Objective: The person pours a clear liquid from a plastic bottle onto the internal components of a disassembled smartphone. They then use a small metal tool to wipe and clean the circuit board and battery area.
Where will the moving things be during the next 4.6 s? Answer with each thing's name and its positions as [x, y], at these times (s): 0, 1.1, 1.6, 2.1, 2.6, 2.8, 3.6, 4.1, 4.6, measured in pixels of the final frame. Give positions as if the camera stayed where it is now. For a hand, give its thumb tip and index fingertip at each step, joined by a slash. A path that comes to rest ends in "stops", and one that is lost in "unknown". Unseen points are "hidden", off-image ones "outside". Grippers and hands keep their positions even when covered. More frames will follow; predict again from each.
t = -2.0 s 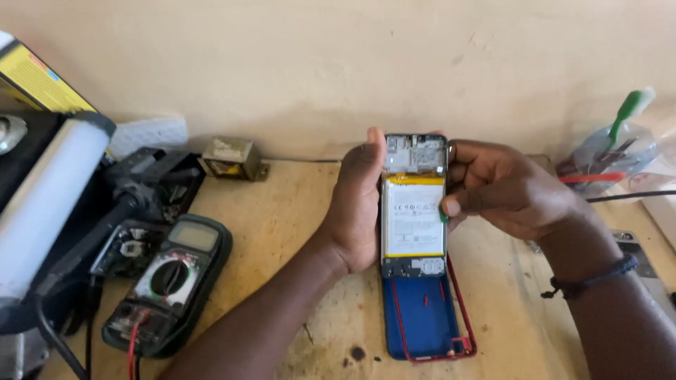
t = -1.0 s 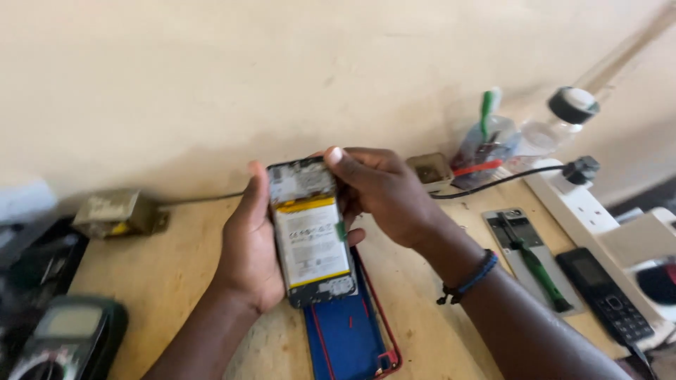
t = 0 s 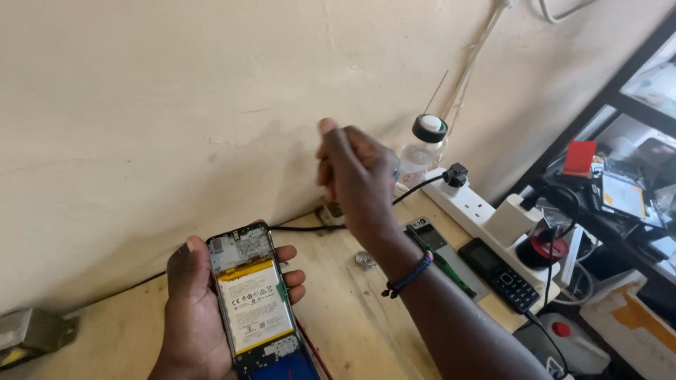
opened smartphone with exposed battery: [254, 299] [277, 283] [289, 277] [289, 275] [281, 271] [278, 275] [256, 328] [255, 330] [244, 321]
clear plastic bottle with white cap: [420, 157] [420, 157] [420, 157] [420, 157] [414, 160] [434, 131] [200, 263] [205, 260] [162, 280]
black tape roll with green core: [430, 129] [436, 117] [424, 201] [409, 212] stops
left hand: [191, 242]/[268, 237] [216, 228]/[297, 229] [229, 222]/[305, 217] [229, 221]/[305, 220] [218, 220]/[297, 218] [214, 222]/[295, 224] [219, 259]/[278, 266] [165, 257]/[277, 260] [179, 252]/[237, 233]
right hand: [329, 130]/[322, 160] [419, 125]/[447, 108] [407, 207]/[436, 189] [433, 194]/[447, 179] [402, 163]/[428, 135] [427, 119]/[472, 98] [273, 244]/[211, 217] [284, 253]/[214, 244] [263, 251]/[200, 232]

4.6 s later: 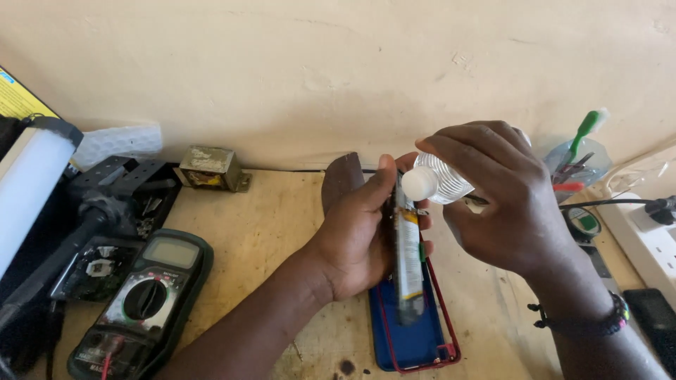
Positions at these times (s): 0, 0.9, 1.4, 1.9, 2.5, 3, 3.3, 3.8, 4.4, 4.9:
opened smartphone with exposed battery: [408, 245] [410, 236] [411, 236] [410, 236] [399, 218] [395, 222] [395, 223] [396, 230] [395, 225] [394, 224]
clear plastic bottle with white cap: [459, 169] [472, 162] [478, 159] [477, 160] [458, 149] [471, 161] [473, 164] stops
left hand: [386, 156]/[425, 162] [386, 153]/[407, 145] [385, 151]/[405, 145] [386, 152]/[407, 146] [370, 135]/[393, 134] [371, 135]/[392, 132] [376, 138]/[393, 138] [389, 146]/[400, 149] [384, 144]/[397, 146] [384, 141]/[398, 151]
right hand: [462, 190]/[423, 144] [472, 190]/[422, 152] [472, 184]/[423, 152] [470, 188]/[419, 155] [445, 172]/[405, 133] [453, 190]/[411, 143] [456, 188]/[414, 141] [456, 198]/[411, 145] [459, 196]/[419, 145] [459, 191]/[419, 145]

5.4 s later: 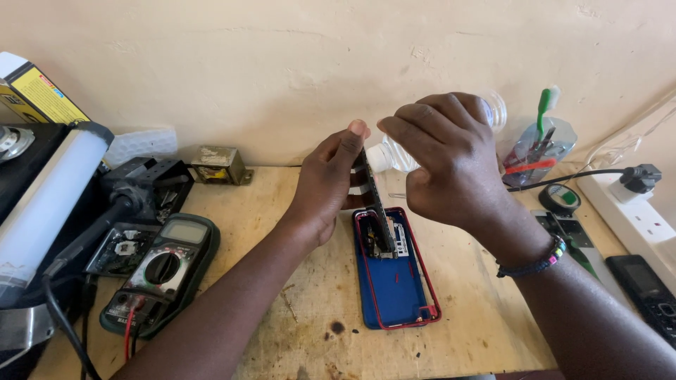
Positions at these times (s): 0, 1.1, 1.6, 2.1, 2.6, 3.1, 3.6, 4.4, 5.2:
opened smartphone with exposed battery: [376, 201] [372, 199] [358, 189] [358, 187] [400, 211] [411, 226] [409, 223] stops
clear plastic bottle with white cap: [436, 136] [442, 130] [398, 141] [402, 136] stops
left hand: [360, 123]/[376, 134] [354, 120]/[369, 121] [339, 108]/[361, 120] [339, 109]/[361, 117] [385, 133]/[404, 145] [401, 150]/[420, 156] [395, 148]/[417, 153] stops
right hand: [420, 157]/[384, 128] [418, 136]/[434, 82] [386, 160]/[400, 112] [424, 150]/[418, 106] [596, 127]/[589, 131] [606, 165]/[579, 170] [559, 179]/[555, 180] [563, 180]/[553, 184] [558, 184]/[565, 184]

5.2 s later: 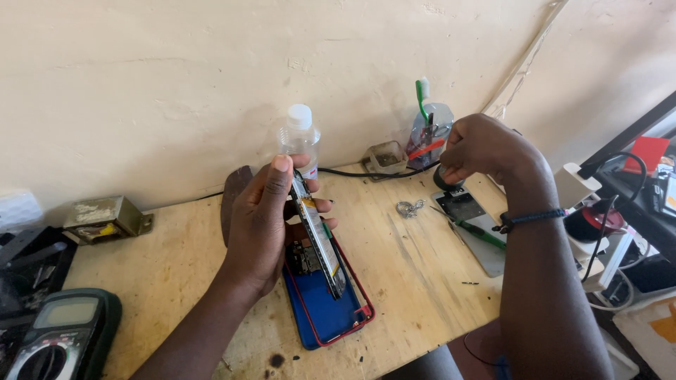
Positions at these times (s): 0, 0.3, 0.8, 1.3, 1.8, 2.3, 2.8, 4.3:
opened smartphone with exposed battery: [318, 232] [314, 233] [284, 224] [280, 225] [277, 224] [273, 221] [272, 223] [278, 226]
thin metal needle tool: hidden hidden [298, 175] [305, 176] [306, 187] [290, 196] [282, 202] [283, 204]
left hand: [281, 164]/[312, 160] [282, 161]/[307, 160] [248, 149]/[283, 148] [241, 150]/[276, 150] [242, 148]/[266, 168] [234, 145]/[257, 156] [241, 148]/[260, 154] [246, 151]/[264, 163]
right hand: [449, 162]/[454, 161] [454, 157]/[457, 155] [301, 158]/[295, 156] [304, 181]/[309, 169] [298, 196]/[307, 184] [292, 201]/[282, 190] [285, 205]/[281, 205] [287, 209]/[283, 206]

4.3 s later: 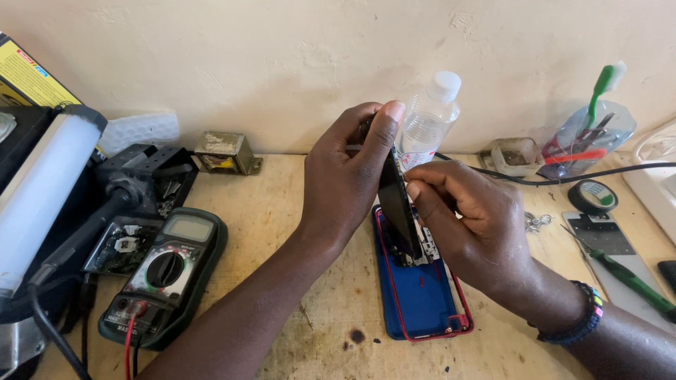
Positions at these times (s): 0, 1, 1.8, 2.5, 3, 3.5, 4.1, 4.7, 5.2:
left hand: [394, 112]/[398, 129] [398, 112]/[404, 126] [397, 112]/[403, 134] [398, 116]/[409, 126] [397, 112]/[414, 128] [394, 114]/[413, 119] [394, 111]/[409, 124] [394, 112]/[410, 114] [393, 111]/[410, 111]
right hand: [413, 186]/[407, 182] [417, 186]/[410, 183] [420, 185]/[411, 186] [419, 186]/[409, 188] [419, 186]/[412, 186] [422, 187]/[414, 185] [423, 185]/[413, 186] [423, 184]/[414, 184] [426, 178]/[415, 171]

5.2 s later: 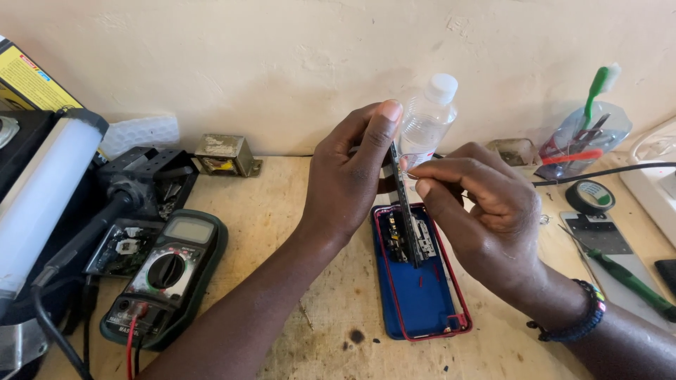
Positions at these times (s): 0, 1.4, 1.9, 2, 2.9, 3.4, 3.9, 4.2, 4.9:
opened smartphone with exposed battery: [404, 203] [406, 202] [405, 203] [406, 203] [390, 201] [392, 226] [387, 232] stops
thin metal needle tool: [414, 177] [410, 176] [409, 177] [410, 177] [422, 161] [422, 171] [422, 176] stops
left hand: [389, 113]/[407, 113] [393, 116]/[408, 117] [391, 119]/[407, 113] [391, 118]/[407, 112] [374, 111]/[434, 124] [410, 128]/[449, 180] [417, 137]/[460, 190] [418, 140]/[459, 191] [419, 144]/[461, 191]
right hand: [423, 179]/[412, 172] [418, 179]/[411, 172] [418, 181]/[410, 172] [417, 180]/[409, 173] [436, 163]/[422, 149] [445, 165]/[422, 162] [448, 164]/[426, 166] [447, 165]/[424, 168] [439, 166]/[421, 173]

